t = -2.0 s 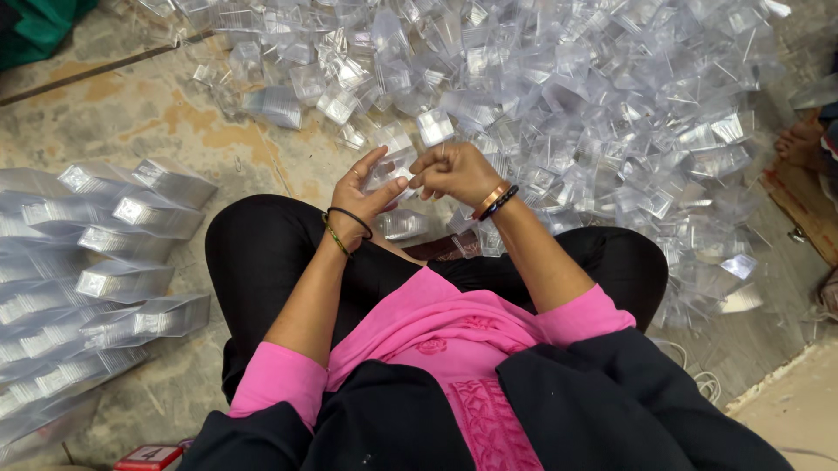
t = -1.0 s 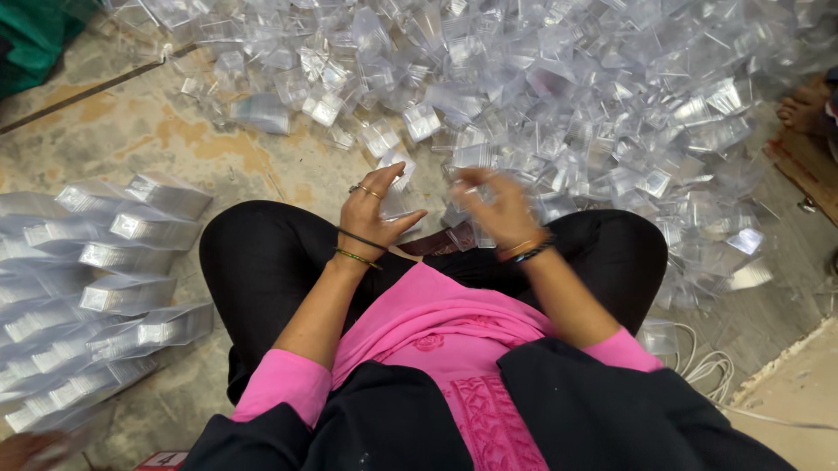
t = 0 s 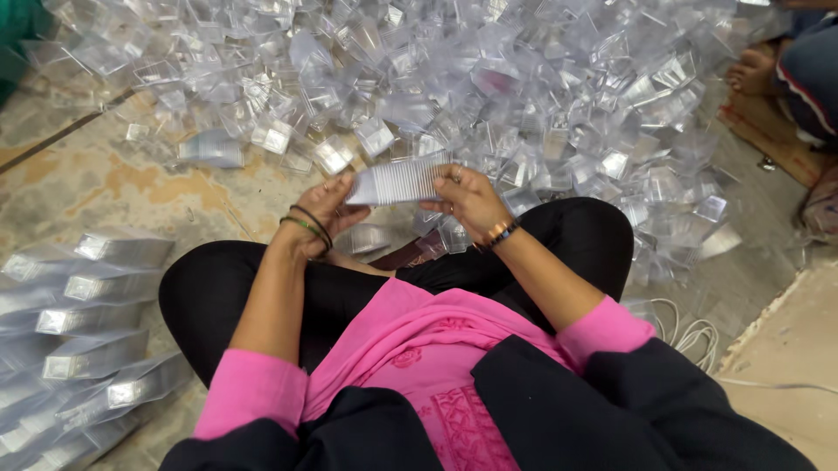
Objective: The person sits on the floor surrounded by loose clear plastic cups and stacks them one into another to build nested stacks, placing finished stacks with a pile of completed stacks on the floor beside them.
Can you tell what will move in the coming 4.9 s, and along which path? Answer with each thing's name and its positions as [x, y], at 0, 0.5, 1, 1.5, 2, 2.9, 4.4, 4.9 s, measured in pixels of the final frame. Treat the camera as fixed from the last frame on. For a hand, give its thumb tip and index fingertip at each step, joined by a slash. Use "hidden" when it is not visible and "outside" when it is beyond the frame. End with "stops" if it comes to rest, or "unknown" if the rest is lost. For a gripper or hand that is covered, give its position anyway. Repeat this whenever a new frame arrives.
stack of clear plastic cups: [397, 183] [397, 209] [392, 221] [368, 273] [269, 255] [136, 232] stops
stack of clear plastic cups: hidden hidden hidden hidden hidden [306, 207] [352, 208] [350, 213]
left hand: [351, 169]/[369, 174] [362, 229]/[355, 194] [369, 252]/[355, 207] [343, 219]/[388, 220] [226, 202]/[199, 183] [292, 186]/[275, 175] [359, 203]/[353, 185] [367, 207]/[352, 185]
right hand: [438, 178]/[429, 176] [442, 231]/[430, 195] [433, 240]/[426, 194] [396, 252]/[381, 228] [383, 252]/[360, 228] [330, 178]/[332, 148] [382, 191]/[374, 186] [370, 209]/[369, 208]

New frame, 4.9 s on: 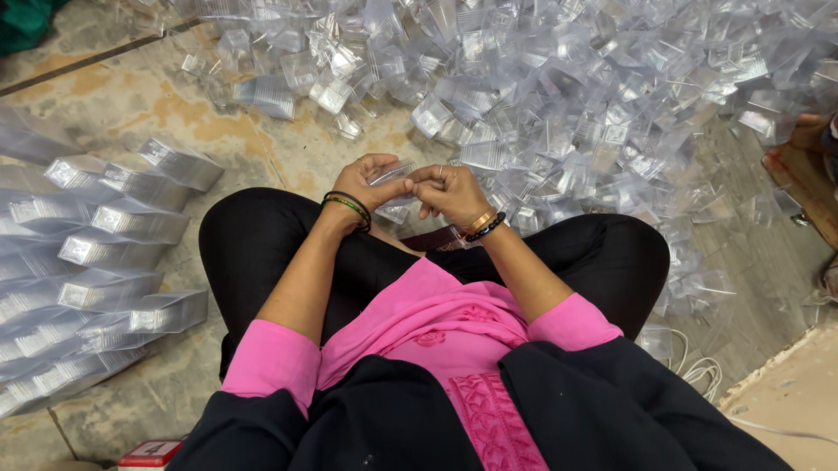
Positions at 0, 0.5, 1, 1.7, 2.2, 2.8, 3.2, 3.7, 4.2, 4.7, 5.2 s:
stack of clear plastic cups: [392, 187] [396, 202] [400, 203] [400, 203] [400, 203] [400, 203] [404, 201] [402, 203] [402, 203] [402, 203] [405, 195]
short stack of clear cups: hidden [354, 152] [386, 169] [382, 188] [409, 155] [395, 168] [355, 149] [358, 157] [389, 162] [391, 158] hidden
left hand: [409, 185]/[395, 160] [357, 136]/[354, 133] [393, 177]/[388, 147] [399, 189]/[404, 171] [394, 152]/[397, 133] [413, 180]/[407, 146] [358, 127]/[355, 123] [357, 125]/[358, 128] [397, 164]/[395, 137] [412, 177]/[383, 105] [374, 216]/[395, 173]
right hand: [412, 187]/[410, 186] [412, 202]/[410, 191] [419, 171]/[417, 149] [422, 127]/[419, 106] [413, 182]/[417, 159] [419, 177]/[417, 172] [409, 219]/[401, 208] [414, 120]/[410, 114] [422, 162]/[414, 154] [422, 180]/[411, 164] [428, 207]/[420, 195]

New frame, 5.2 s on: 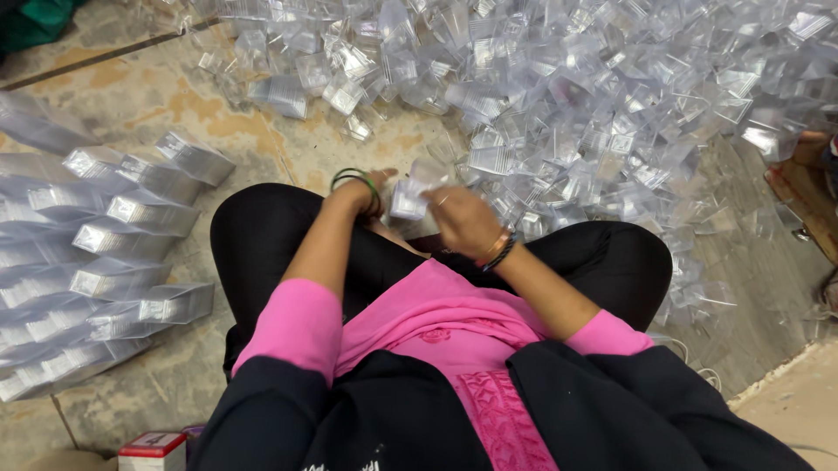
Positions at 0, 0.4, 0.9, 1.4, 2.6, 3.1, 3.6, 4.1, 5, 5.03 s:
stack of clear plastic cups: [412, 196] [444, 172] [448, 204] [456, 213] [425, 186] [402, 218] [414, 296] [428, 324] [397, 273] [396, 270]
single clear plastic cup: hidden hidden hidden hidden hidden [480, 262] [487, 263] [519, 264] hidden hidden
left hand: [381, 216]/[402, 175] [418, 166]/[419, 157] [380, 174]/[420, 183] [404, 208]/[419, 201] [420, 206]/[391, 137] [360, 203]/[397, 162] [371, 228]/[414, 226] [387, 256]/[431, 260] [345, 219]/[394, 231] [345, 216]/[393, 229]
right hand: [435, 208]/[428, 197] [473, 165]/[465, 166] [494, 214]/[482, 207] [487, 222]/[503, 181] [444, 236]/[456, 180] [500, 250]/[484, 247] [499, 261]/[492, 252] [535, 260]/[529, 257] [602, 341]/[651, 320] [609, 339]/[661, 316]

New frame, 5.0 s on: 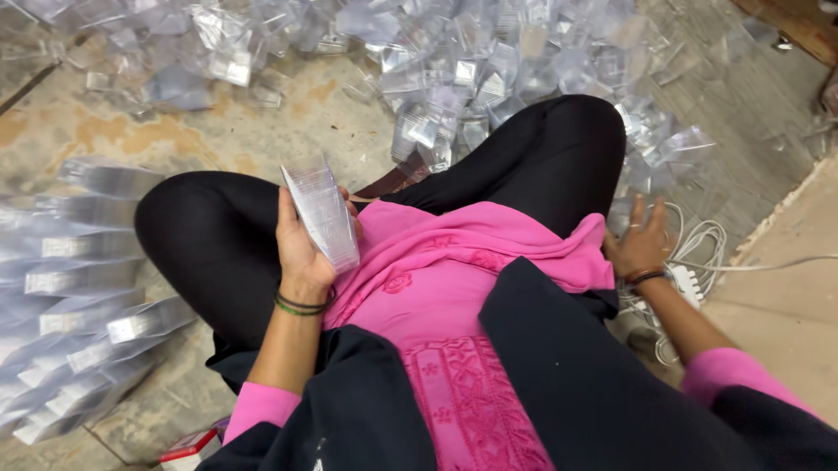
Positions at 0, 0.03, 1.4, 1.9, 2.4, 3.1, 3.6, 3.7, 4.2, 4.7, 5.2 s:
stack of clear plastic cups: [322, 216] [320, 214] [326, 151] [315, 165] [219, 146] [44, 168] stops
short stack of clear cups: hidden hidden hidden hidden hidden hidden [413, 90] [412, 93] [333, 146] [318, 136] [269, 120]
left hand: [281, 188]/[332, 183] [281, 185]/[330, 182] [268, 151]/[269, 117] [300, 149]/[309, 129] [254, 153]/[224, 146] [207, 159]/[189, 147] [408, 92]/[396, 59] [377, 88]/[359, 63] [347, 154]/[335, 125] [345, 136]/[326, 115] [269, 103]/[259, 99]
right hand: [597, 229]/[641, 191] [603, 225]/[648, 183] [360, 215]/[376, 154] [359, 233]/[356, 166] [412, 189]/[412, 161] [450, 94]/[448, 100] [412, 94]/[422, 69] [414, 102]/[422, 77] [366, 146]/[356, 133] [382, 113]/[380, 103] [343, 102]/[330, 87]

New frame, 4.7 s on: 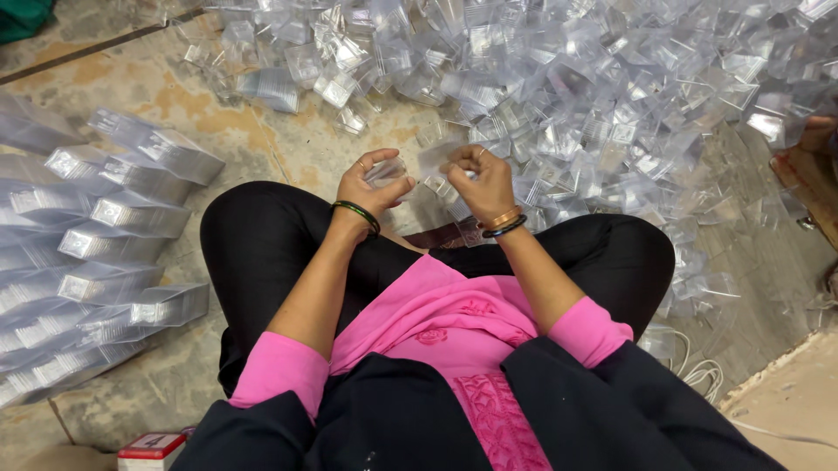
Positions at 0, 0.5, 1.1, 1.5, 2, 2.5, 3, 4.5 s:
short stack of clear cups: [385, 173] [346, 144] [393, 168] [366, 157] [350, 159] [358, 160] [378, 168] [374, 147]
left hand: [412, 182]/[398, 154] [356, 132]/[341, 120] [409, 173]/[404, 134] [371, 148]/[367, 128] [358, 149]/[351, 130] [368, 148]/[360, 128] [372, 136]/[385, 130] [388, 135]/[381, 119]
right hand: [451, 171]/[451, 161] [416, 147]/[409, 129] [432, 166]/[424, 164] [555, 212]/[564, 207] [669, 337]/[701, 326] [614, 336]/[656, 311] [465, 224]/[464, 212] [398, 148]/[393, 134]

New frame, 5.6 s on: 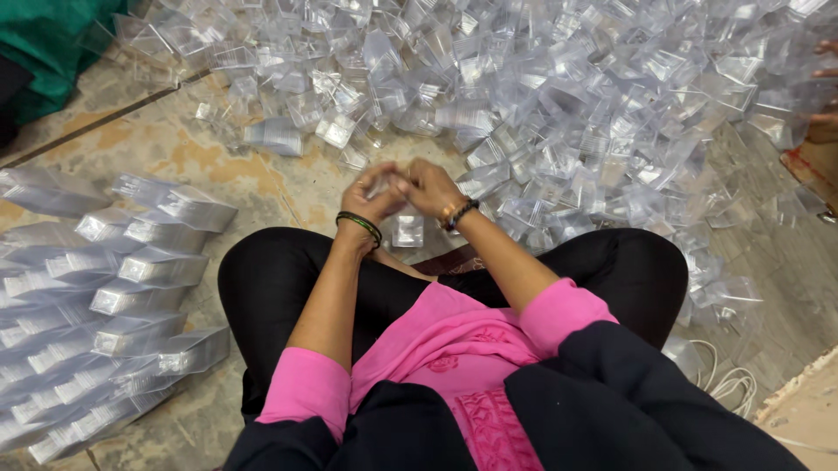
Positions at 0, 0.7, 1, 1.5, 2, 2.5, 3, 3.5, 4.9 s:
short stack of clear cups: [385, 190] [367, 189] [394, 206] [406, 216] [409, 225] [411, 235] stops
small stack of clear cups: hidden hidden hidden hidden hidden [347, 143] [405, 187] [410, 210] [317, 174]
left hand: [405, 183]/[395, 159] [382, 169]/[368, 158] [387, 164]/[402, 161] [407, 175]/[421, 170] [332, 135]/[324, 129] [365, 155]/[326, 127] [407, 229]/[363, 177] [408, 218]/[405, 192] [330, 153]/[308, 144]
right hand: [387, 176]/[400, 175] [403, 149]/[403, 170] [460, 152]/[486, 147] [414, 188]/[416, 188] [424, 244]/[409, 234] [430, 227]/[428, 213] [414, 197]/[416, 184] [431, 238]/[424, 213] [351, 132]/[350, 125]

